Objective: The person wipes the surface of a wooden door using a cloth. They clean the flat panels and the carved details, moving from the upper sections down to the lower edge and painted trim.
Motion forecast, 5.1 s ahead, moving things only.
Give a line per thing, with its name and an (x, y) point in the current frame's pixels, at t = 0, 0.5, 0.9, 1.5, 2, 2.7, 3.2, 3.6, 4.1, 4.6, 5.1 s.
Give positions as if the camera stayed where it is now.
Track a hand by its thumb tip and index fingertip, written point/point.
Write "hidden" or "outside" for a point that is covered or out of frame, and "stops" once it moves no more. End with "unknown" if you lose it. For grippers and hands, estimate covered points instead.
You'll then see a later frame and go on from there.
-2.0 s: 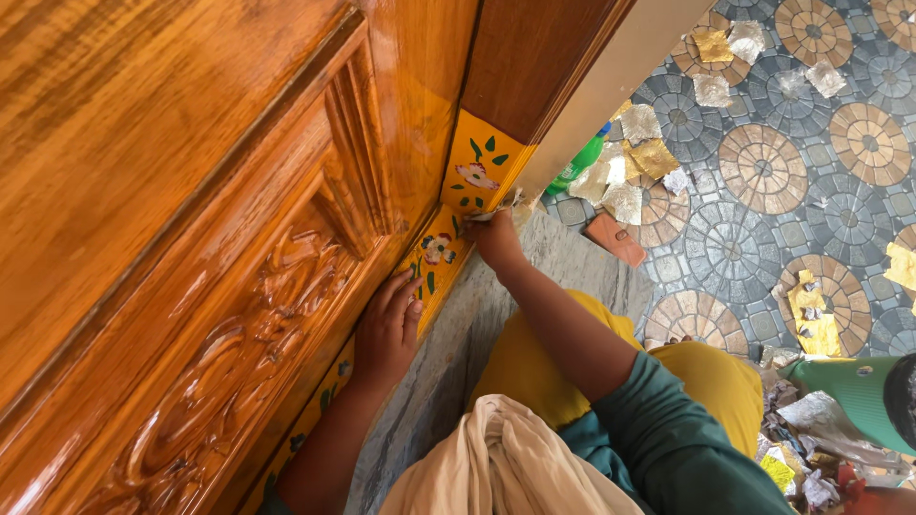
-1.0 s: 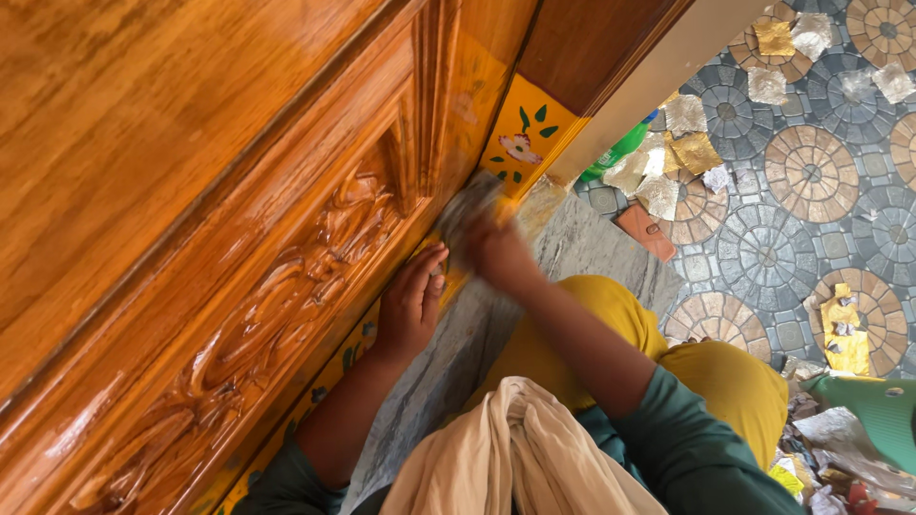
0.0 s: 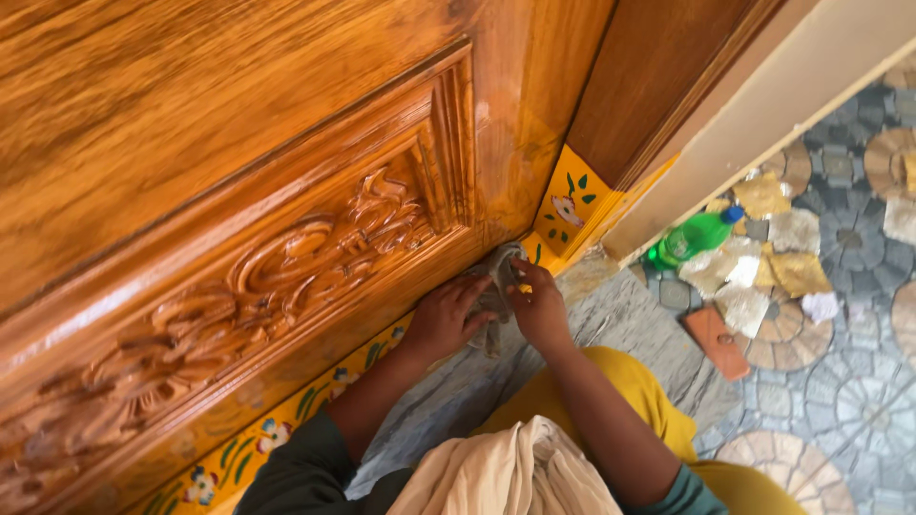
grey wiping cloth: (499, 283) (523, 240) (498, 262) (412, 328) (504, 260) (530, 220) (487, 264) (375, 355) (410, 329) (478, 277) (527, 235)
left hand: (494, 318)/(488, 280) (524, 285)/(529, 256) (510, 317)/(499, 272) (409, 354)/(399, 341) (512, 325)/(502, 273) (549, 284)/(538, 234) (515, 323)/(492, 270) (389, 371)/(378, 369) (419, 368)/(420, 331) (487, 324)/(483, 279) (535, 279)/(537, 238)
right hand: (512, 289)/(517, 261) (527, 278)/(529, 252) (525, 279)/(525, 257) (519, 281)/(513, 269) (529, 271)/(522, 265) (541, 249)/(540, 237) (520, 274)/(520, 268) (512, 290)/(510, 285) (511, 286)/(507, 282) (522, 275)/(518, 273) (535, 253)/(529, 260)

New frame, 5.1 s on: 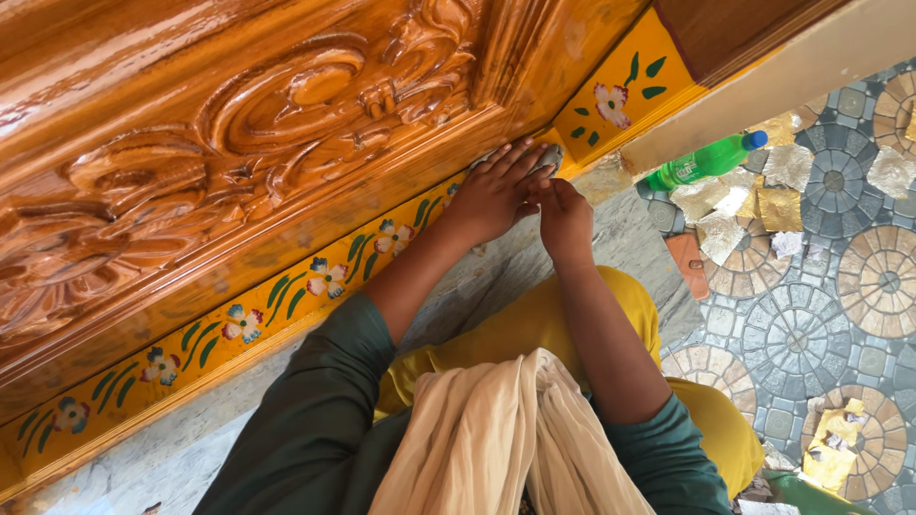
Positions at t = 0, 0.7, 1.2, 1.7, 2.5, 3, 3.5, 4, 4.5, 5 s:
grey wiping cloth: (541, 159) (471, 208) (474, 235) (611, 18) outside hidden outside (432, 153) hidden hidden
left hand: (538, 211)/(551, 164) (470, 239)/(482, 212) (435, 191)/(488, 203) (459, 226)/(466, 191) (448, 212)/(468, 195) outside/(87, 301) (101, 335)/outside (352, 253)/(308, 155) (350, 273)/(293, 190) (320, 289)/(239, 217)
right hand: (546, 182)/(536, 187) (543, 186)/(533, 197) (481, 256)/(487, 204) (645, 64)/outside outside unknown

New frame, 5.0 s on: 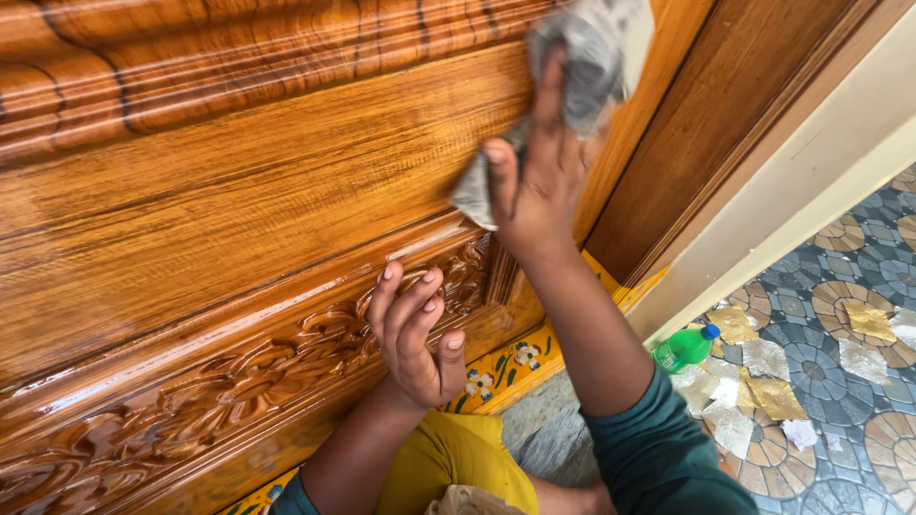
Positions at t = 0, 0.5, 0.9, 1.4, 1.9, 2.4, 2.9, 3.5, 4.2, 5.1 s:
grey wiping cloth: (580, 79) (526, 283) (631, 167) (512, 229) (568, 255) (598, 110) (519, 281) (620, 173) (552, 288) hidden
left hand: (453, 331)/(435, 299) (457, 330)/(448, 297) (463, 324)/(462, 294) (460, 322)/(457, 294) (490, 314)/(500, 296) (496, 296)/(500, 269) (510, 296)/(515, 253) (514, 290)/(515, 252) (515, 289)/(519, 249) (520, 291)/(527, 255)
right hand: (494, 153)/(553, 73) (501, 303)/(518, 271) (624, 199)/(664, 157) (486, 248)/(503, 222) (567, 277)/(584, 275) (566, 149)/(594, 103) (507, 315)/(506, 287) (644, 164)/(669, 126) (551, 319)/(551, 288) (523, 357)/(515, 340)

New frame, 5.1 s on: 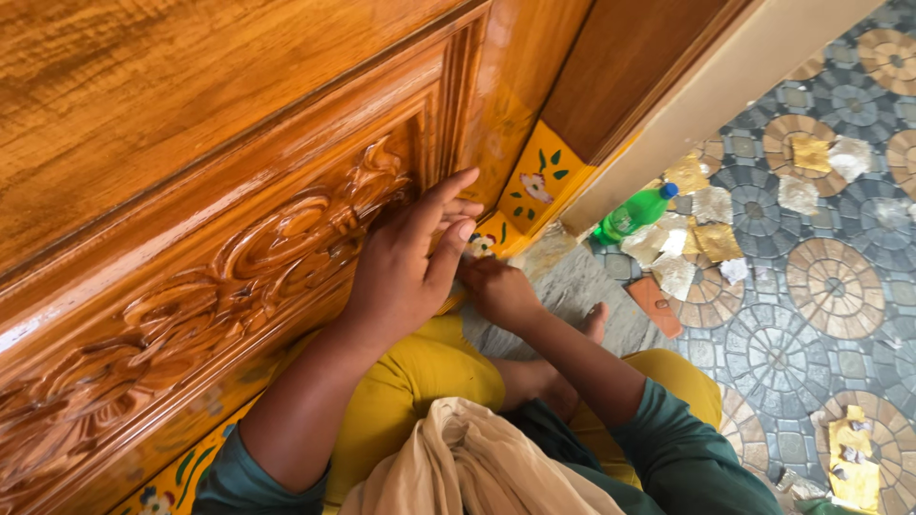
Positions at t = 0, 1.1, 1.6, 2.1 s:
grey wiping cloth: hidden (542, 168) (517, 189) (496, 206)
left hand: (467, 224)/(472, 170) (523, 378)/(538, 325) (496, 264)/(502, 214) (488, 262)/(489, 211)
right hand: (478, 280)/(467, 262) (540, 194)/(536, 173) (468, 282)/(463, 261) (484, 262)/(481, 239)

